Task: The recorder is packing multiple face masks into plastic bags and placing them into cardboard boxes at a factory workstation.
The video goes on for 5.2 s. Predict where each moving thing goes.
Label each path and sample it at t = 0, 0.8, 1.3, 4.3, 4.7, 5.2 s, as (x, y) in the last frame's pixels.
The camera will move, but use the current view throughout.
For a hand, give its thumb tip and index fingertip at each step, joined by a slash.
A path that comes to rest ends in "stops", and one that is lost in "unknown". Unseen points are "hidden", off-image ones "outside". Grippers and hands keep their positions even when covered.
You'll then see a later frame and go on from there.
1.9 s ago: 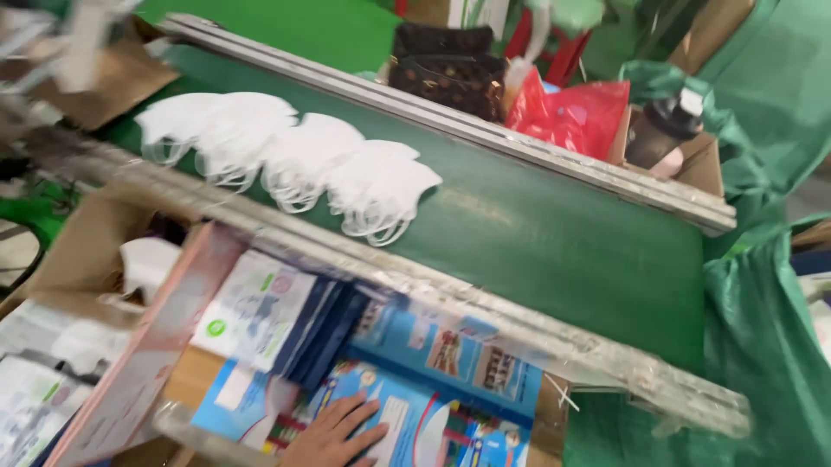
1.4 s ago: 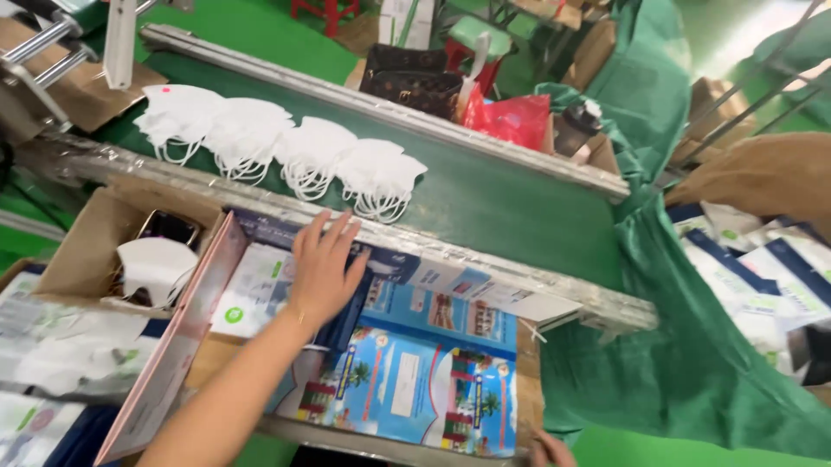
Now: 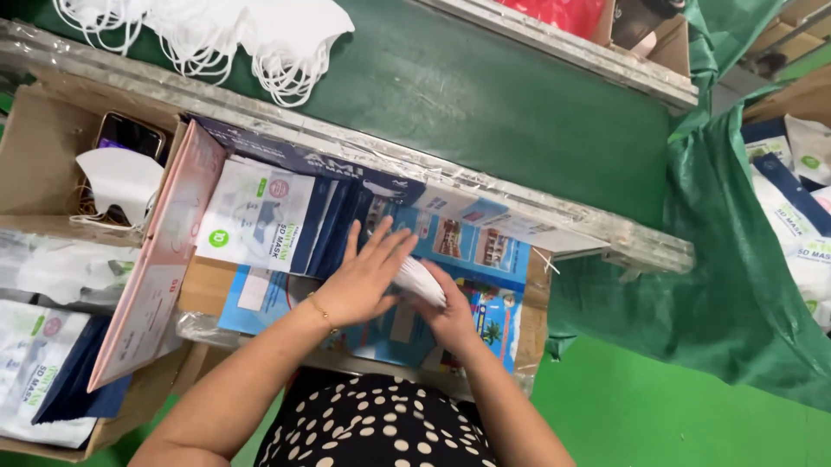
stack of white face masks: (418, 280) (464, 270) (390, 282) hidden hidden hidden
stack of white face masks: (296, 39) (296, 39) (296, 39) (296, 39) (296, 39) (376, 42)
white and navy plastic mask bag: (264, 217) (248, 211) (343, 222) (454, 246) hidden hidden
left hand: (395, 300)/(412, 239) (302, 222)/(297, 211) (384, 266)/(375, 259) unknown
right hand: (413, 299)/(422, 265) (462, 286)/(462, 268) (400, 296)/(413, 265) (536, 288)/(528, 292) (479, 285)/(478, 275) (428, 303)/(432, 291)

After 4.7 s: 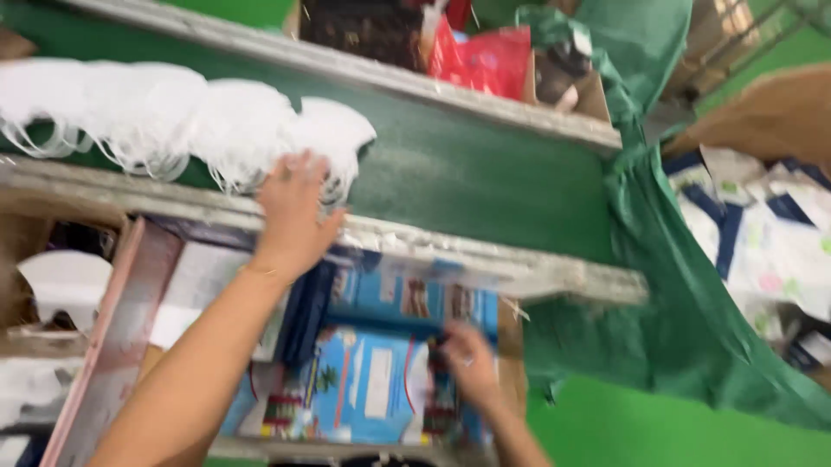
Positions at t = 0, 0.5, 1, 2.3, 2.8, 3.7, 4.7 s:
stack of white face masks: (330, 140) (331, 134) (430, 328) (409, 346) (406, 357) (401, 403) (399, 365)
white and navy plastic mask bag: (208, 292) (208, 292) (208, 292) (208, 292) (208, 292) (275, 306) (367, 365)
left hand: (341, 215)/(322, 162) (338, 166)/(341, 151) unknown
right hand: (456, 345)/(454, 335) (408, 371)/(411, 358) (470, 339)/(455, 294) (404, 369)/(425, 319) (413, 373)/(400, 349) (396, 387)/(393, 374) (392, 378)/(386, 359)

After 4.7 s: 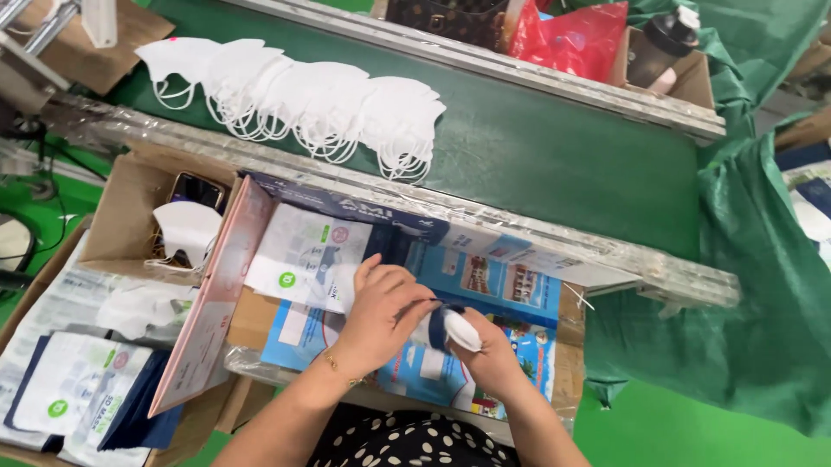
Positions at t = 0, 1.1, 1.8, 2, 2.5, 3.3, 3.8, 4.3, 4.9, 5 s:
stack of white face masks: (400, 121) (400, 121) (400, 121) (408, 113) (514, 289) (466, 326) (507, 309) (455, 311) (485, 317) (482, 313)
white and navy plastic mask bag: (428, 324) (429, 346) (495, 298) outside hidden hidden hidden hidden hidden hidden
white and navy plastic mask bag: (316, 259) (316, 259) (316, 259) (316, 259) (316, 259) (316, 259) (310, 255) (307, 252) (430, 277) (431, 275)
left hand: (432, 309)/(431, 303) (429, 328)/(433, 315) (440, 274)/(441, 255) (430, 163)/(420, 105) (479, 274)/(481, 247) (448, 334)/(468, 290) (366, 267)/(364, 247) (359, 265)/(356, 251) (442, 322)/(440, 302) (446, 317)/(443, 311)
right hand: (450, 342)/(445, 323) (451, 348)/(453, 317) (555, 321)/(554, 322) (677, 313)/(657, 288) (530, 312)/(560, 258) (454, 338)/(458, 312) (501, 321)/(499, 314) (472, 332)/(461, 307) (467, 315)/(481, 301) (468, 318)/(479, 305)

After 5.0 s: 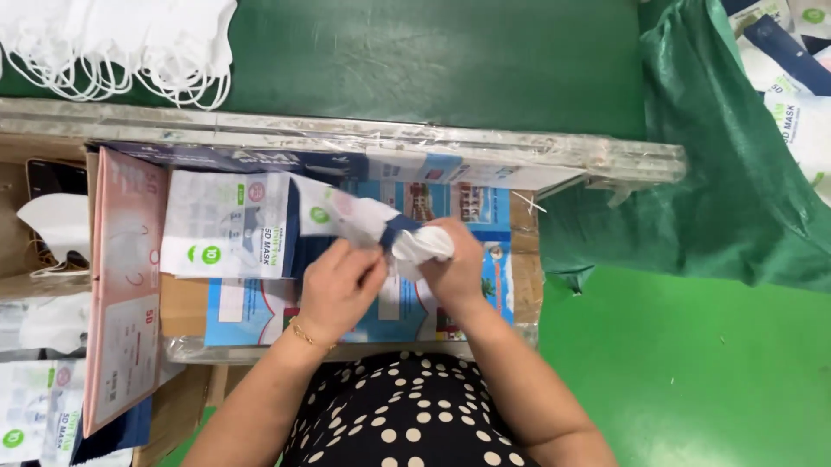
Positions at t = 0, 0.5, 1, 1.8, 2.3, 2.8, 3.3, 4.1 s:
stack of white face masks: (422, 245) (403, 262) (409, 264) hidden hidden hidden hidden hidden
stack of white face masks: (186, 45) (186, 45) (186, 45) (186, 45) (186, 45) (186, 45) (186, 45) (461, 230)
white and navy plastic mask bag: (353, 218) (333, 246) (343, 249) (371, 300) (354, 319) (340, 307) (525, 157) (818, 126)
left hand: (381, 259)/(376, 253) (375, 265)/(368, 252) (383, 282)/(383, 225) (380, 250)/(377, 247) (381, 280)/(375, 268) (377, 280)/(366, 272) (348, 183)/(340, 150) (420, 235)/(449, 207)
right hand: (411, 252)/(419, 236) (401, 282)/(395, 266) (410, 272)/(402, 267) (401, 306)/(392, 292) (406, 287)/(400, 252) (394, 276)/(386, 263) (567, 207)/(563, 210) (470, 242)/(515, 180)

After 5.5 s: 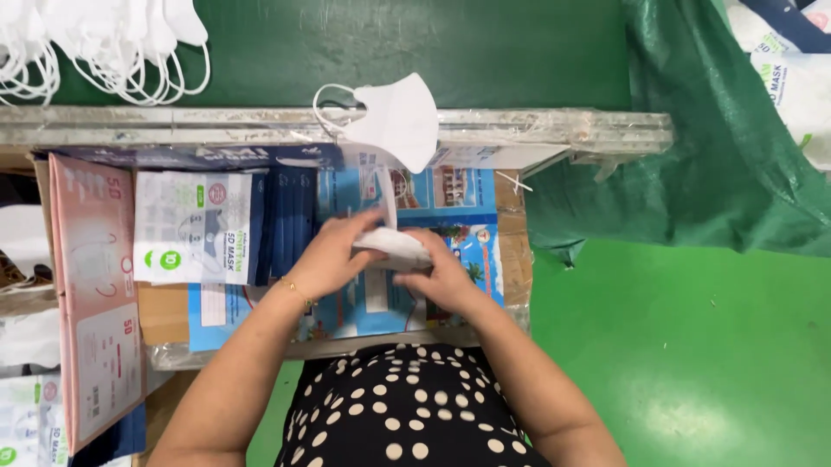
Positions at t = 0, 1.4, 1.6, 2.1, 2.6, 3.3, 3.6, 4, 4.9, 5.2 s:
stack of white face masks: (392, 246) (417, 246) (634, 368) (427, 257) (428, 248) (575, 195) (573, 182) (542, 217) (485, 200) (544, 210)
single white face mask: (396, 121) (396, 121) (396, 121) (424, 224) hidden hidden hidden hidden hidden hidden
left hand: (378, 257)/(379, 213) (364, 248)/(375, 210) (380, 184)/(379, 130) (407, 240)/(424, 198) (379, 251)/(362, 195) (365, 236)/(362, 206) (371, 249)/(373, 224) (386, 250)/(390, 229) (426, 227)/(429, 211) (429, 226)/(430, 210)
right hand: (402, 272)/(403, 237) (430, 270)/(414, 240) (473, 296)/(451, 275) (433, 264)/(423, 246) (441, 261)/(435, 242) (591, 193)/(587, 198) (584, 182)/(587, 195) (582, 196)/(585, 210) (509, 181)/(498, 188) (567, 197)/(546, 197)

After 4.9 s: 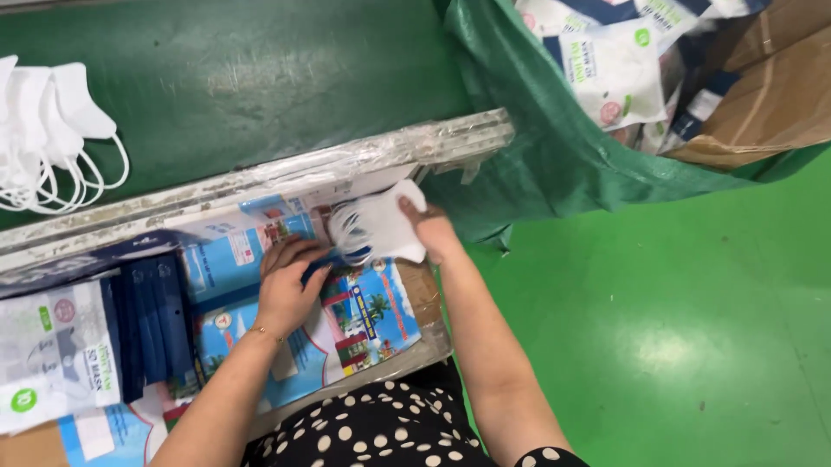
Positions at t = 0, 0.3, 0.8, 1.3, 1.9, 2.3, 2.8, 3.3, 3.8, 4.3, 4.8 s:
stack of white face masks: (383, 224) (433, 222) (430, 271) (427, 283) (427, 288) (418, 264) (410, 254) (408, 256) (404, 261) (406, 267) (375, 250)
left hand: (327, 271)/(325, 254) (330, 269)/(327, 253) (351, 261)/(381, 245) (358, 285)/(372, 275) (346, 290)/(349, 261) (388, 307)/(381, 299) (397, 323)/(388, 327) (401, 326)/(395, 321) (388, 320)/(391, 313) (392, 327)/(399, 329) (352, 290)/(308, 222)
right hand: (403, 199)/(398, 207) (457, 202)/(441, 205) (483, 242)/(454, 232) (490, 257)/(450, 253) (489, 265)/(455, 260) (476, 247)/(445, 232) (466, 237)/(434, 221) (463, 239)/(431, 222) (461, 243)/(428, 226) (462, 244)/(427, 229) (405, 238)/(378, 231)

